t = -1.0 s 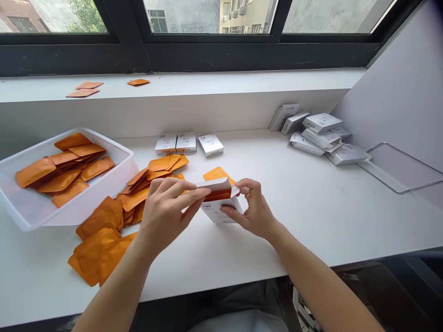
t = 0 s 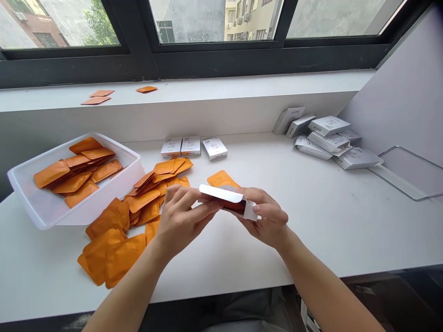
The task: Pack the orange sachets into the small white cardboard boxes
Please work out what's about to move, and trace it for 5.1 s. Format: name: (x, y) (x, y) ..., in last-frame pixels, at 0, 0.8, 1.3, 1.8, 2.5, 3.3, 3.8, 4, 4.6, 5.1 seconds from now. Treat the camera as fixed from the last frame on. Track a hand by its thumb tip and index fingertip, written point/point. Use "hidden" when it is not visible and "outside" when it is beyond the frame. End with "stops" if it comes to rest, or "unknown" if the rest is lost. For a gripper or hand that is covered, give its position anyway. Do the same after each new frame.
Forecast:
white cardboard box: (228, 201) (292, 162) (238, 197) (233, 206) (237, 197) (226, 204) (219, 208) (217, 204) (220, 203) (261, 172)
orange sachet: (224, 181) (226, 190) (202, 166) (225, 182) (230, 191) (226, 200) hidden hidden hidden hidden
left hand: (213, 204)/(223, 204) (225, 198)/(216, 183) (199, 175)/(202, 177) (207, 181)/(209, 195) (217, 198)/(218, 199) (211, 203)/(217, 204) (212, 209)/(214, 215) (211, 210)/(208, 221) (218, 210)/(213, 219) (231, 191)/(225, 178)
right hand: (238, 210)/(252, 220) (284, 169)/(315, 166) (243, 194)/(255, 176) (238, 204)/(248, 187) (235, 205)/(247, 178) (219, 222)/(223, 195) (222, 217)/(213, 195) (224, 215)/(213, 193) (226, 213)/(218, 191) (255, 181)/(260, 168)

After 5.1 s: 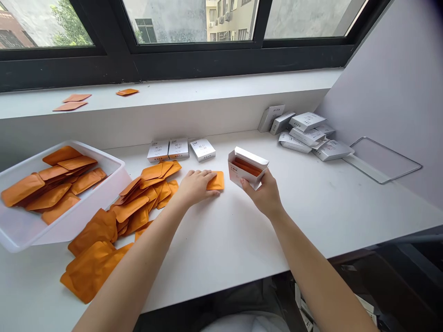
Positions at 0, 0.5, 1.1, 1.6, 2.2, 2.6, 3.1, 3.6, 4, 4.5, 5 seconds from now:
white cardboard box: (246, 170) (224, 200) (221, 199) (219, 196) (219, 195) (222, 194) (220, 200) (219, 204) (222, 205) hidden hidden
orange sachet: (215, 182) (219, 179) (216, 192) (215, 193) (218, 193) (223, 194) hidden hidden hidden hidden hidden
left hand: (220, 190)/(213, 178) (199, 174)/(202, 174) (216, 188)/(216, 196) (209, 188)/(207, 196) (215, 191)/(212, 196) (218, 193)/(213, 200) (206, 190)/(214, 182) (206, 194)/(216, 187) (214, 208)/(218, 188) (207, 206)/(208, 200) (213, 214)/(211, 220)
right hand: (241, 179)/(245, 166) (227, 203)/(226, 192) (219, 213)/(220, 197) (218, 208)/(220, 196) (217, 209)/(221, 196) (218, 207)/(221, 187) (219, 203)/(222, 186) (218, 206)/(223, 184) (221, 205)/(225, 192) unknown

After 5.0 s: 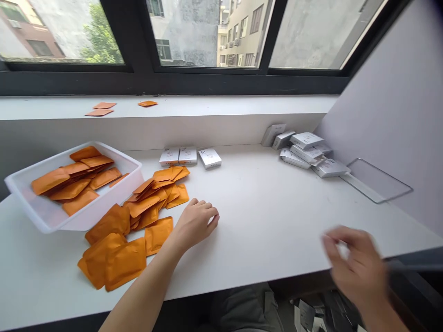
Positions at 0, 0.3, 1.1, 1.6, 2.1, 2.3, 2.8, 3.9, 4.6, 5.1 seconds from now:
white cardboard box: (210, 158) (205, 156) (189, 196) (212, 206) (216, 204) (215, 205) (216, 206) (256, 178) (265, 173) (264, 175)
orange sachet: hidden hidden hidden hidden hidden hidden hidden hidden (174, 157) (200, 186)
orange sachet: hidden hidden hidden hidden hidden hidden (142, 186) (240, 196) stops
left hand: (217, 216)/(214, 222) (215, 215)/(212, 222) (192, 186)/(189, 179) (211, 200)/(207, 192) (174, 182)/(170, 182) (150, 189)/(141, 182) (140, 188)/(137, 196) (175, 180)/(165, 168) (164, 166)/(162, 162) (192, 188)/(193, 183)
right hand: (294, 220)/(296, 221) (201, 162)/(209, 150) (199, 211)/(206, 176) (214, 209)/(220, 192) (219, 202)/(230, 188) (217, 204)/(228, 190) (218, 207)/(227, 193) (253, 177)/(267, 168) (264, 170)/(281, 166) (267, 169)/(283, 166)

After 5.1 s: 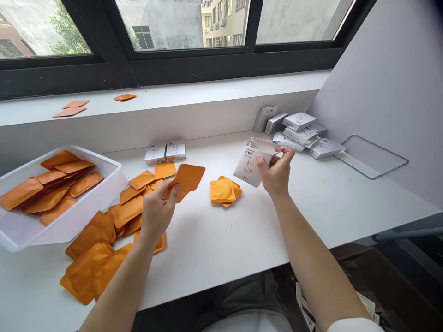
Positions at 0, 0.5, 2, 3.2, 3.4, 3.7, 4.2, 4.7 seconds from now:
white cardboard box: (255, 162) (256, 163) (252, 157) (251, 157) (252, 154) (245, 158) (232, 174) (226, 187)
orange sachet: (186, 182) (189, 189) (218, 188) (218, 188) (218, 188) (213, 188) (203, 185) (206, 175)
left hand: (177, 185)/(179, 179) (182, 190)/(187, 186) (193, 189)/(199, 176) (184, 215)/(181, 199) (218, 202)/(213, 182) (207, 199)/(206, 190) (197, 184)/(195, 182) (185, 169)/(186, 167)
right hand: (258, 155)/(276, 151) (258, 157)/(274, 152) (256, 151)/(268, 147) (251, 154)/(266, 145) (249, 155)/(263, 143) (244, 160)/(258, 146) (231, 172)/(243, 156) (225, 185)/(232, 167)

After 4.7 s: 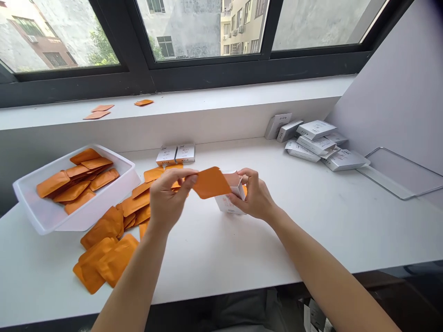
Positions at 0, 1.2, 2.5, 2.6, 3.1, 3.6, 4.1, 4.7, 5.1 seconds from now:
white cardboard box: (230, 196) (249, 174) (223, 210) (220, 211) (223, 208) (262, 171) (238, 183) (231, 198) (242, 191)
orange sachet: (238, 196) (238, 196) (207, 198) (203, 195) (220, 197) hidden hidden hidden hidden
orange sachet: hidden hidden hidden hidden hidden (243, 196) (207, 184) (227, 194) (233, 189)
left hand: (191, 175)/(193, 173) (195, 184)/(191, 179) (193, 193)/(196, 192) (190, 190)/(193, 190) (216, 202)/(219, 200) (244, 211)/(237, 188) (199, 188)/(200, 193) (209, 192)/(213, 192) (221, 192)/(219, 199)
right hand: (230, 193)/(239, 177) (251, 171)/(268, 160) (225, 204)/(227, 187) (223, 207)/(225, 190) (224, 206)/(228, 189) (261, 172)/(276, 158) (245, 188)/(250, 176) (233, 200)/(239, 181) (245, 187)/(245, 174)

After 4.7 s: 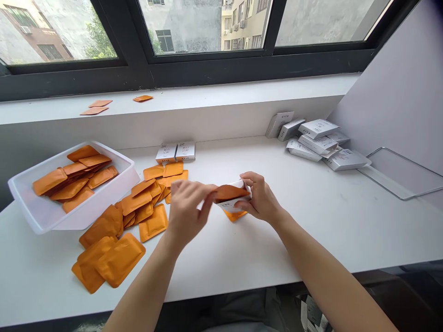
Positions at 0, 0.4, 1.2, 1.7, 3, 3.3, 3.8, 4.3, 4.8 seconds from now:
white cardboard box: (233, 197) (243, 190) (236, 195) (238, 197) (257, 180) (247, 203) (235, 204) (235, 197) (237, 194)
orange sachet: (228, 193) (234, 188) (243, 204) hidden hidden hidden hidden hidden hidden
orange sachet: (235, 215) (235, 215) (235, 215) (235, 215) (233, 203) (223, 180) (236, 178) (223, 172) (233, 185)
left hand: (210, 191)/(214, 192) (222, 191)/(220, 198) (234, 206)/(231, 205) (229, 201)/(227, 206) (228, 201)/(226, 203) (220, 184)/(217, 186) (219, 184)/(227, 192) (213, 183)/(219, 190) (222, 191)/(220, 190)
right hand: (234, 199)/(240, 180) (247, 186)/(247, 173) (253, 215)/(247, 197) (260, 220)/(253, 202) (276, 161)/(273, 158) (246, 174)/(244, 173) (243, 183)/(245, 175) (246, 183)/(245, 174) (244, 187)/(244, 175)

